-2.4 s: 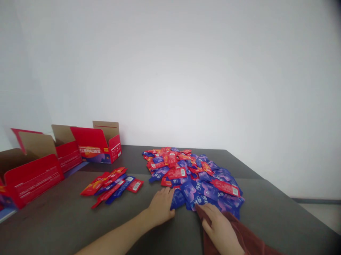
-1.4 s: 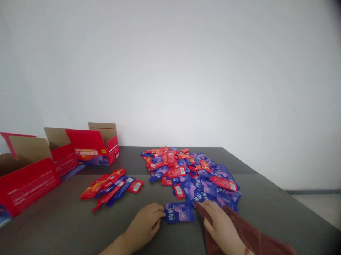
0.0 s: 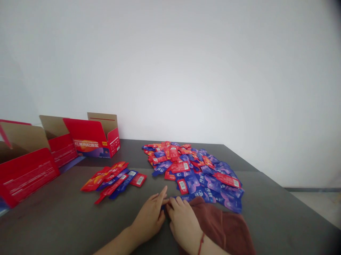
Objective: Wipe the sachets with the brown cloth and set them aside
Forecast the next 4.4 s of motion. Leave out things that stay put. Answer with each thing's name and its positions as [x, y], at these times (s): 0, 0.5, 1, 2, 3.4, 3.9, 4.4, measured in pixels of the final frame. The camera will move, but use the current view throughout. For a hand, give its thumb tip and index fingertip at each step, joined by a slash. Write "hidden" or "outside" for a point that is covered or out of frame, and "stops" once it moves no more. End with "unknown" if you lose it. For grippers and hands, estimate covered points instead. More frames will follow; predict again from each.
brown cloth: [223, 227] [222, 224] [218, 222] [240, 230] [225, 222] [221, 221] [243, 223]
blue sachet: [180, 206] [178, 204] [170, 206] [179, 206] [173, 208] [169, 206] [179, 205]
left hand: [159, 213]/[169, 189] [158, 216]/[169, 189] [161, 217]/[171, 190] [166, 204]/[171, 195] [159, 207]/[170, 195] [159, 207]/[172, 198] [159, 206]/[171, 198]
right hand: [171, 218]/[167, 209] [174, 217]/[168, 210] [174, 207]/[171, 203] [203, 207]/[193, 196] [180, 215]/[174, 205] [175, 220]/[167, 210] [206, 213]/[193, 205]

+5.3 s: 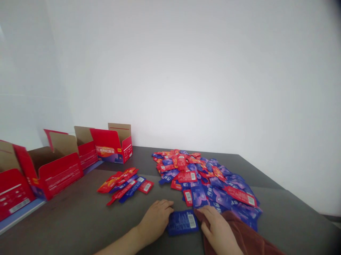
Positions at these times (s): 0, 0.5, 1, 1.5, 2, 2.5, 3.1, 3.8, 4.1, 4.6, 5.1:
brown cloth: [245, 238] [239, 234] [247, 240] [249, 239] [247, 235] [272, 254] outside outside [256, 254] outside outside
blue sachet: [183, 222] [157, 197] [142, 186] stops
blue sachet: hidden [201, 191] [201, 191] [201, 191] [201, 191] [210, 198] [203, 217] [199, 220] [191, 217] [197, 218] [197, 219]
left hand: [171, 217]/[179, 213] [161, 204]/[171, 200] [165, 177]/[162, 168] [178, 175]/[172, 168] [183, 180]/[180, 172] [203, 220]/[214, 214] [197, 224]/[195, 199] [175, 228]/[190, 220] [176, 232]/[192, 226] [180, 233]/[188, 233] [182, 236]/[187, 234]
right hand: [207, 222]/[196, 213] [208, 223]/[197, 213] [207, 219]/[197, 210] [205, 202]/[200, 199] [204, 198]/[199, 194] [222, 241]/[207, 224] [239, 241]/[230, 218] [214, 239]/[202, 221] [197, 226]/[191, 218] [207, 224]/[203, 222] [214, 228]/[206, 217]

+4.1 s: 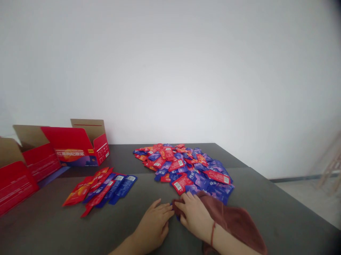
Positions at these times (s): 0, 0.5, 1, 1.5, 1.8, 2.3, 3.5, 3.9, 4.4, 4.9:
brown cloth: [231, 224] [244, 226] [246, 224] [233, 223] [248, 228] [249, 224] [237, 221] [231, 220] [227, 219] [239, 220]
blue sachet: [178, 212] [183, 211] [183, 211] [183, 208] [183, 208] [188, 206] [176, 206] [177, 204] [175, 209] [183, 208]
left hand: [164, 226]/[178, 215] [168, 225]/[175, 223] [170, 228]/[174, 224] [167, 226]/[174, 223] [167, 224]/[172, 226] [172, 224]/[178, 202] [164, 212]/[172, 201] [166, 212]/[175, 204] [171, 213]/[174, 208] [172, 215]/[175, 209]
right hand: [184, 214]/[177, 209] [192, 210]/[188, 209] [198, 211]/[191, 204] [191, 232]/[179, 222] [198, 215]/[191, 210] [197, 199]/[193, 199] [185, 210]/[181, 207] [184, 218]/[178, 212] [179, 207]/[176, 205] [196, 208]/[191, 204]

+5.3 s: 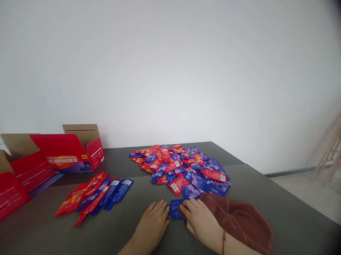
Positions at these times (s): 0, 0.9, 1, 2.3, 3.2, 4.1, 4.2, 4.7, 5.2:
brown cloth: [237, 221] [233, 222] [228, 221] [223, 215] [243, 219] [258, 223] [257, 222] [257, 225] [260, 222]
blue sachet: [178, 209] [175, 209] [173, 209] hidden [180, 209] [124, 204] [118, 199] stops
blue sachet: [192, 192] [192, 192] [192, 192] [192, 192] [192, 192] [192, 192] [192, 192] [192, 192] [194, 200]
left hand: [165, 221]/[170, 209] [171, 218]/[173, 208] [168, 219]/[172, 208] [168, 217]/[173, 209] [166, 217]/[172, 209] [143, 206]/[148, 193] [138, 200]/[141, 189] [155, 196]/[161, 189] [187, 208]/[191, 197]
right hand: [185, 216]/[180, 206] [181, 214]/[178, 207] [178, 218]/[174, 209] [173, 213]/[170, 206] [193, 217]/[186, 208] [207, 205]/[200, 204] [207, 206]/[200, 203] [207, 207]/[200, 204] [211, 203]/[207, 205]

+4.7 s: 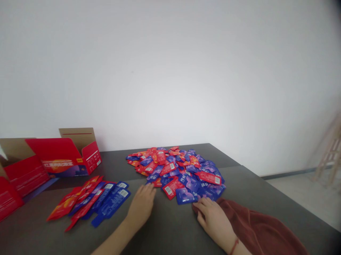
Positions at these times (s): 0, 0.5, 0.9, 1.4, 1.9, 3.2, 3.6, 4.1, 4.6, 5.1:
brown cloth: [250, 229] [252, 227] [253, 231] [256, 233] [258, 230] [225, 224] [219, 225] [244, 233] [232, 228] [224, 228]
blue sachet: [187, 196] [189, 203] [179, 208] [185, 222] [187, 222] [167, 214] [172, 213] [178, 212] [175, 214] [171, 213]
left hand: [149, 199]/[156, 192] [181, 212]/[185, 201] [178, 224]/[177, 212] [189, 240]/[191, 214] [174, 224]/[180, 210] [158, 216]/[171, 205] [158, 215]/[171, 205] [157, 214]/[171, 204] [164, 219]/[171, 205] [165, 218]/[171, 204]
right hand: [200, 211]/[193, 207] [204, 207]/[200, 209] [200, 216]/[196, 210] [202, 214]/[196, 210] [204, 220]/[196, 201] [172, 224]/[167, 220] [168, 219]/[165, 219] [187, 208]/[183, 208] [179, 208]/[177, 209] [171, 220]/[168, 217]

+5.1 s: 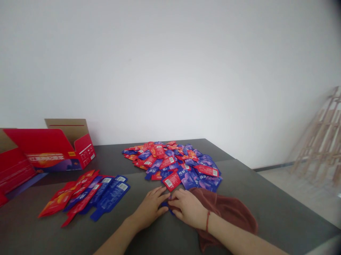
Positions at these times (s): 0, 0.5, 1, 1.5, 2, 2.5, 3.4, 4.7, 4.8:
brown cloth: [223, 215] [234, 217] [242, 219] [241, 216] [237, 215] [227, 214] [244, 216] [237, 221] [228, 220]
blue sachet: [170, 205] [175, 205] [178, 204] [180, 205] [179, 204] [177, 203] [182, 205] [174, 216] [170, 218]
left hand: [165, 210]/[171, 196] [166, 209]/[172, 194] [166, 209]/[172, 197] [166, 210]/[172, 197] [166, 210]/[172, 197] [166, 210]/[172, 197] [168, 213]/[173, 197] [163, 218]/[170, 192] [162, 218]/[170, 191]
right hand: [172, 211]/[169, 208] [180, 197]/[180, 200] [188, 198]/[186, 198] [192, 216]/[185, 215] [190, 218]/[183, 217] [180, 221]/[175, 220] [199, 196]/[194, 198] [181, 210]/[179, 210] [174, 214]/[173, 212]

